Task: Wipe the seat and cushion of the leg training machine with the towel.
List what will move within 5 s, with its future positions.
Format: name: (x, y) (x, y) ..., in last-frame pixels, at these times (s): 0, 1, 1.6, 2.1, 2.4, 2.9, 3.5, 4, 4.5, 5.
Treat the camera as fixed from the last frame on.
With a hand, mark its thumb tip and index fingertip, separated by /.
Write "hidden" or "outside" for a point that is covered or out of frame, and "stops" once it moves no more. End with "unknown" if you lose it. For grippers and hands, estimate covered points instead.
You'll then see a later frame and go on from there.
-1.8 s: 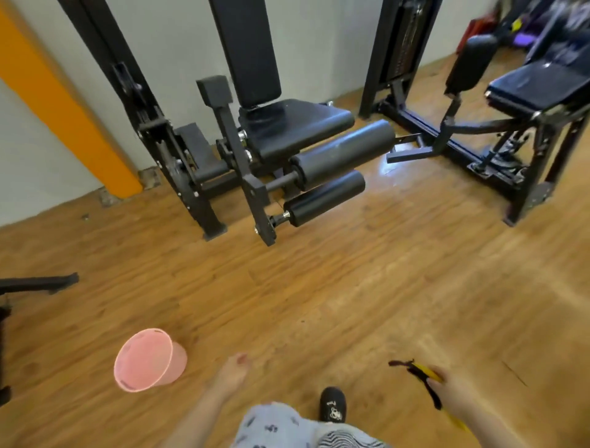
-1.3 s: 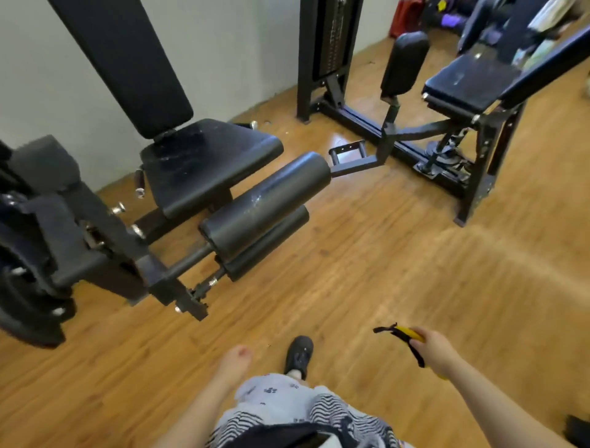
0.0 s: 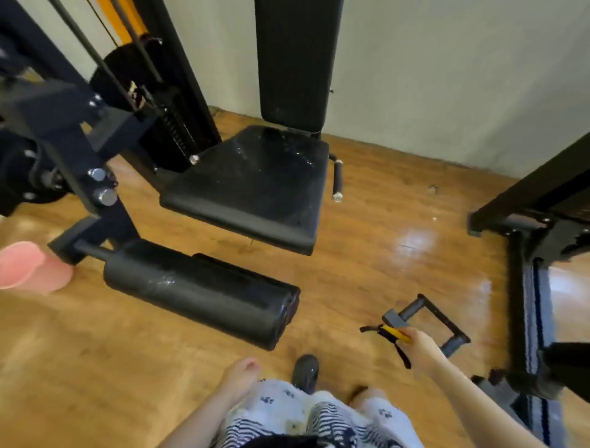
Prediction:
yellow towel with black trim: (395, 335) (319, 170) (247, 112) (248, 124) (264, 126) (289, 130) (302, 112) (278, 109) (320, 91) (309, 115)
left hand: (258, 365)/(261, 364) (270, 201)/(265, 205) (251, 177)/(235, 180) (256, 183)/(240, 190) (254, 183)/(239, 191) (254, 180)/(236, 186) stops
right hand: (397, 341)/(393, 341) (322, 168)/(315, 171) (251, 109)/(243, 109) (251, 128)/(241, 124) (268, 132)/(255, 126) (305, 133)/(287, 137) (306, 123)/(297, 123) (282, 119)/(274, 119) (335, 98)/(320, 97) (310, 128)/(298, 125)

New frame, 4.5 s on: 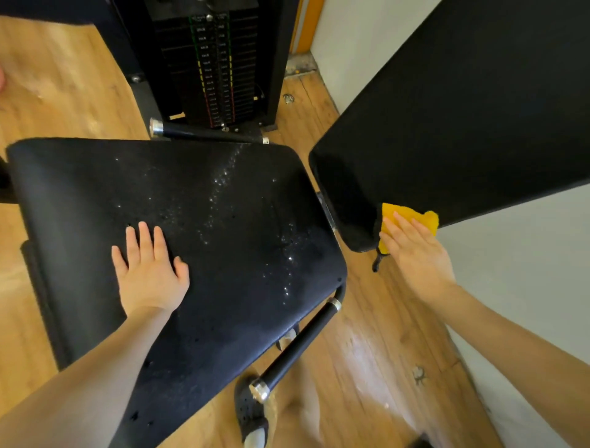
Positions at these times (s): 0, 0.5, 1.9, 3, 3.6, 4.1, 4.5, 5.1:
yellow towel with black trim: (405, 225) (359, 229) (314, 218) (295, 197) (276, 161) (319, 262) (321, 284) (248, 145)
right hand: (411, 258)/(394, 232) (341, 247)/(333, 223) (315, 232)/(304, 209) (293, 208)/(285, 193) (268, 172)/(262, 158) (313, 275)/(307, 258) (311, 296)/(308, 277) (238, 148)/(232, 133)

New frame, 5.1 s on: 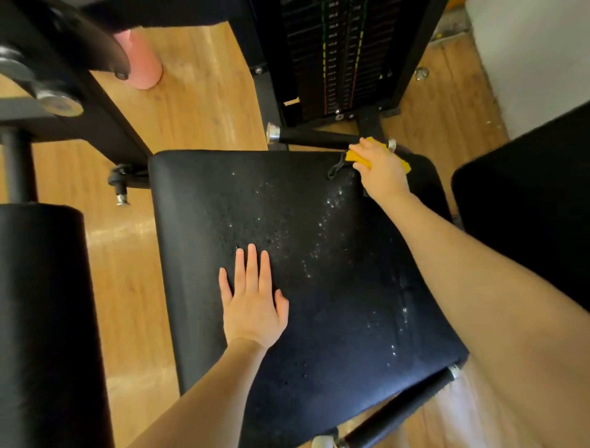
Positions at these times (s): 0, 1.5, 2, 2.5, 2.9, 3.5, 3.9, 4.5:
yellow towel with black trim: (372, 157) (353, 152) (379, 239) (403, 374) (393, 289) (357, 218) (383, 355) (364, 240)
left hand: (276, 290)/(258, 259) (277, 290)/(259, 258) (276, 288)/(259, 254) (277, 284)/(261, 248) (278, 286)/(262, 249) (277, 288)/(262, 254) (277, 286)/(261, 248) (278, 285)/(263, 247)
right hand: (359, 160)/(354, 140) (348, 164)/(344, 138) (374, 259)/(359, 234) (394, 396)/(385, 361) (387, 304)/(377, 279) (351, 236)/(334, 209) (372, 370)/(354, 335) (360, 254)/(349, 227)

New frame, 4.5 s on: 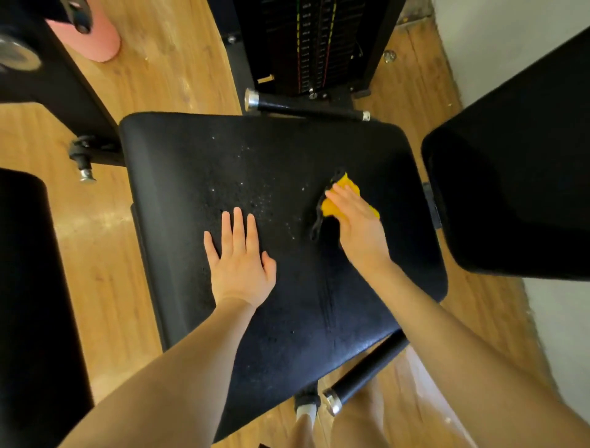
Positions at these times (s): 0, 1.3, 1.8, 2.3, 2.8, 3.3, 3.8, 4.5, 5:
yellow towel with black trim: (345, 200) (288, 99) (349, 107) (315, 134) (325, 217) (343, 297) (328, 322) (312, 306) (270, 139)
left hand: (264, 248)/(247, 210) (264, 253)/(245, 219) (263, 253)/(245, 221) (264, 253)/(246, 226) (263, 247)/(246, 210) (265, 246)/(247, 211) (259, 374)/(226, 353) (255, 368)/(216, 360) (304, 323)/(220, 360)
right hand: (342, 214)/(330, 189) (283, 108)/(273, 89) (349, 114)/(338, 104) (314, 134)/(302, 117) (318, 230)/(300, 206) (347, 305)/(317, 294) (331, 338)/(298, 322) (343, 296)/(305, 329) (292, 131)/(254, 132)

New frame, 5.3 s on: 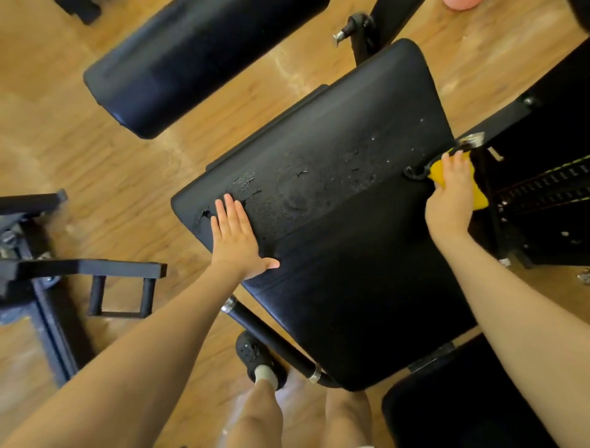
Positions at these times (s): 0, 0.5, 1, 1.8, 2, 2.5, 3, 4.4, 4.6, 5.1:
yellow towel with black trim: (456, 180) (382, 180) (343, 202) (257, 252) (256, 255) (343, 181) (269, 230) (345, 150) (248, 208) (232, 204)
left hand: (282, 260)/(233, 200) (282, 258)/(232, 199) (282, 256)/(233, 199) (253, 288)/(203, 230) (253, 285)/(201, 230) (257, 285)/(201, 231) (257, 286)/(203, 231) (270, 274)/(206, 231) (263, 265)/(205, 230) (266, 272)/(196, 243)
right hand: (440, 183)/(449, 150) (402, 190)/(388, 159) (334, 215)/(322, 179) (239, 283)/(228, 239) (253, 296)/(231, 261) (350, 191)/(328, 173) (255, 260)/(240, 234) (324, 150)/(328, 120) (228, 219)/(219, 194) (220, 217)/(205, 197)

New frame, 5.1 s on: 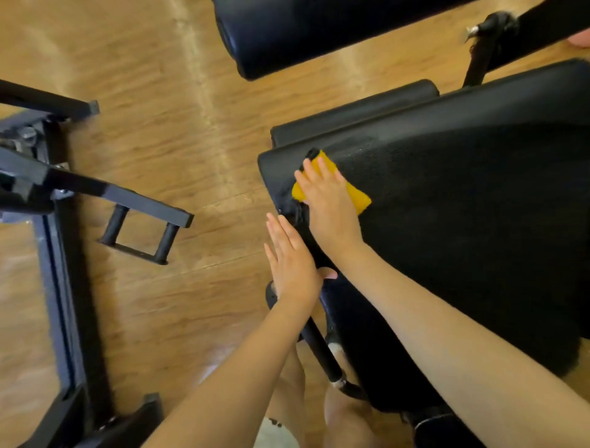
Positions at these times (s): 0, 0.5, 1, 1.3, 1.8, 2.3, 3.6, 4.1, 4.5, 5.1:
yellow towel with black trim: (328, 185) (306, 166) (310, 192) (335, 208) (318, 154) (527, 100) (471, 115) (426, 113) (393, 104) (284, 155)
left hand: (339, 268)/(275, 215) (340, 268)/(274, 219) (338, 267)/(278, 220) (338, 266)/(276, 218) (297, 185)/(266, 159) (348, 172)/(328, 139) (347, 175)/(325, 142) (348, 178)/(328, 144) (352, 176)/(332, 147) (264, 195)/(250, 135)
right hand: (311, 195)/(300, 167) (290, 180)/(267, 159) (295, 211)/(277, 192) (342, 231)/(309, 213) (301, 168)/(288, 146) (528, 110)/(526, 82) (454, 121)/(443, 104) (395, 109)/(401, 104) (393, 98)/(394, 94) (264, 168)/(266, 143)

